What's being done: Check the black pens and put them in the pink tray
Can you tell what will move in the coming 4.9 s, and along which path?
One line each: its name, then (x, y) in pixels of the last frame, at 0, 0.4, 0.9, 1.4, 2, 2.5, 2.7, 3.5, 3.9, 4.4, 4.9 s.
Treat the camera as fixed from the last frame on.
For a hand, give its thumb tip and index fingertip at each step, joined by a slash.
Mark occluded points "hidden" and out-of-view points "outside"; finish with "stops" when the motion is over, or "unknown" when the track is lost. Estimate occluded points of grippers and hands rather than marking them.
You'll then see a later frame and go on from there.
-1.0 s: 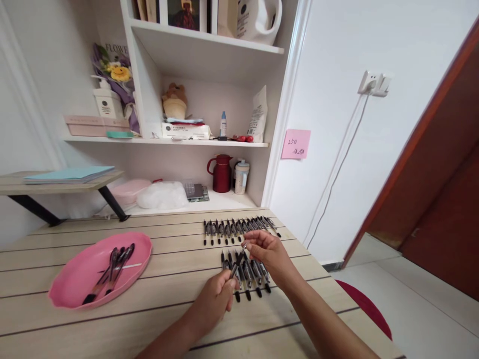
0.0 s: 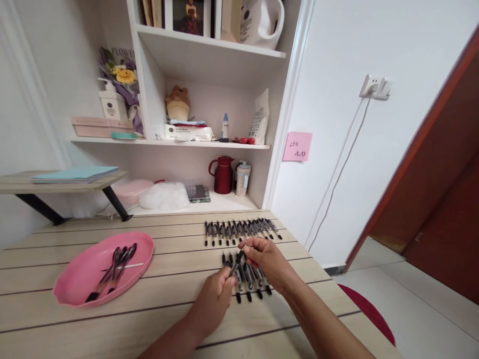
black pen: (235, 265) (231, 260) (231, 259) (230, 263) (230, 262) (230, 262) (223, 254) (223, 252) (225, 251) (223, 255) (223, 255)
clear pen cap with black clip: hidden hidden hidden hidden hidden hidden hidden (248, 222) (236, 228) (229, 238) (228, 239)
left hand: (235, 277)/(236, 291) (228, 272)/(228, 282) (230, 273)/(227, 285) (231, 273)/(229, 285) (230, 273)/(228, 286) (229, 273)/(227, 284) (223, 265)/(224, 274) (224, 262)/(226, 269) (224, 264)/(224, 274) (223, 266)/(224, 277) unknown
right hand: (243, 247)/(240, 249) (238, 242)/(244, 252) (238, 245)/(236, 244) (240, 247)/(243, 251) (241, 249)/(241, 249) (240, 249)/(242, 251) (251, 238)/(249, 239) (244, 226)/(243, 224) (233, 231)/(233, 225) (225, 243)/(226, 242) (224, 244)/(224, 243)

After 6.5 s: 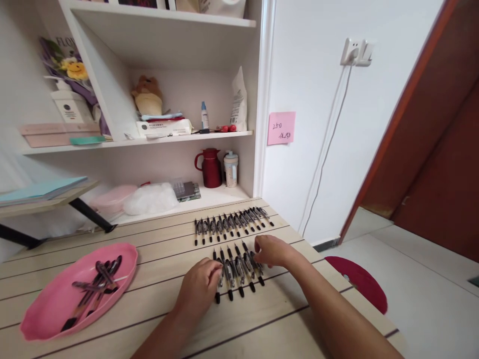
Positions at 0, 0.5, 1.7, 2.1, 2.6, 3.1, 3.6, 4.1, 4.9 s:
black pen: (254, 265) (254, 265) (254, 265) (251, 265) (213, 264) (217, 254) (222, 256) stops
left hand: (220, 270)/(226, 273) (219, 270)/(225, 272) (217, 270)/(223, 273) (218, 272)/(223, 274) (219, 259)/(224, 261) (220, 264)/(223, 274) (223, 268)/(225, 280) (225, 270)/(225, 284) (222, 269)/(221, 283)
right hand: (261, 259)/(258, 259) (261, 261)/(258, 259) (267, 269)/(265, 272) (264, 274)/(261, 273) (232, 290)/(234, 293) (230, 232)/(230, 229) (229, 242)/(228, 237) (229, 248)/(231, 248) (229, 245)/(232, 248)

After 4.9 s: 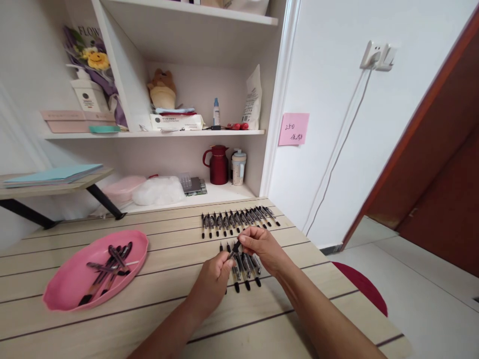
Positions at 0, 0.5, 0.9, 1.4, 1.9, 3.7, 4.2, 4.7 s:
black pen: (232, 252) (232, 252) (231, 253) (231, 254) (230, 250) hidden (82, 278) (82, 278)
black pen: (252, 267) (252, 267) (252, 267) (252, 267) (252, 267) (252, 267) (252, 267) (248, 251)
right hand: (240, 238)/(243, 242) (241, 236)/(241, 240) (240, 243)/(238, 238) (240, 243)/(246, 245) (267, 247)/(263, 242) (253, 232)/(257, 239) (260, 267)/(267, 276) (258, 271)/(261, 279)

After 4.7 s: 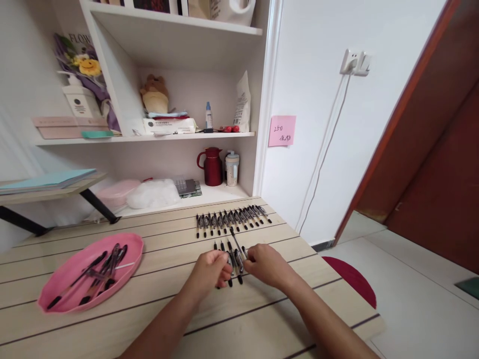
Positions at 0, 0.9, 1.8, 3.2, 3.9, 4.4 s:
black pen: (239, 246) (216, 257) (226, 259) (227, 259) (223, 252) (225, 251)
clear pen cap with black clip: (246, 257) (246, 257) (246, 257) (246, 257) (246, 257) (250, 228)
left hand: (229, 255)/(231, 260) (221, 257)/(226, 261) (229, 269)/(234, 272) (228, 270)/(234, 274) (223, 263)/(227, 272) (222, 263)/(222, 278)
right hand: (249, 266)/(252, 273) (261, 265)/(255, 260) (235, 236)/(235, 234) (236, 241)/(236, 241) (241, 243)/(242, 239) (248, 227)/(249, 226)

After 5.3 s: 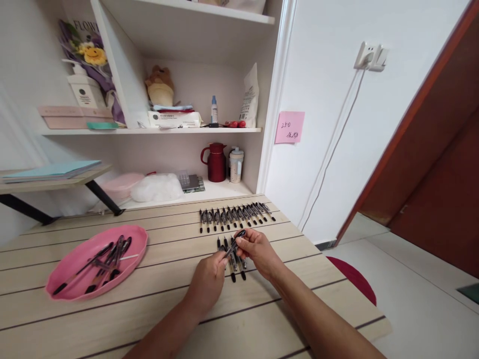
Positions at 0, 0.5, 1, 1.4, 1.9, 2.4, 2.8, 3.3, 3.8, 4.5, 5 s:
black pen: (231, 248) (140, 224) hidden hidden hidden hidden hidden hidden hidden hidden hidden
black pen: (239, 262) (239, 262) (239, 262) (238, 254) (212, 250) (219, 256) (235, 267) (234, 264) (222, 234) (221, 224) (223, 226)
left hand: (229, 259)/(230, 273) (147, 232)/(149, 233) unknown
right hand: (236, 240)/(235, 239) (250, 228)/(251, 232) (243, 256)/(254, 264) (245, 269)/(249, 275) (244, 254)/(248, 255) (256, 265)/(250, 261) (249, 233)/(247, 231) (247, 232)/(247, 230) (236, 208)/(236, 207) (230, 215)/(230, 216) (231, 215)/(231, 218)

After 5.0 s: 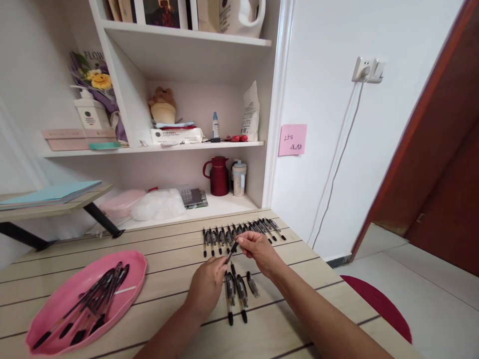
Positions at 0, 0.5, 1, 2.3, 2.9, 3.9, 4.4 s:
black pen: (230, 255) (229, 256) (229, 255) (222, 250) (227, 256) (227, 257) (191, 240)
clear pen cap with black clip: (252, 284) (252, 284) (252, 284) (252, 284) (250, 230) (236, 243) hidden
left hand: (230, 267)/(235, 260) (225, 266)/(231, 263) (224, 266)/(229, 262) (218, 264)/(221, 260) (223, 268)/(227, 273) (222, 270)/(227, 268) (186, 253)/(188, 254)
right hand: (239, 239)/(238, 242) (237, 242)/(236, 242) (237, 242)/(240, 245) (242, 266)/(247, 264) (252, 226)/(253, 224) (232, 244)/(235, 242) (238, 252)/(244, 260)

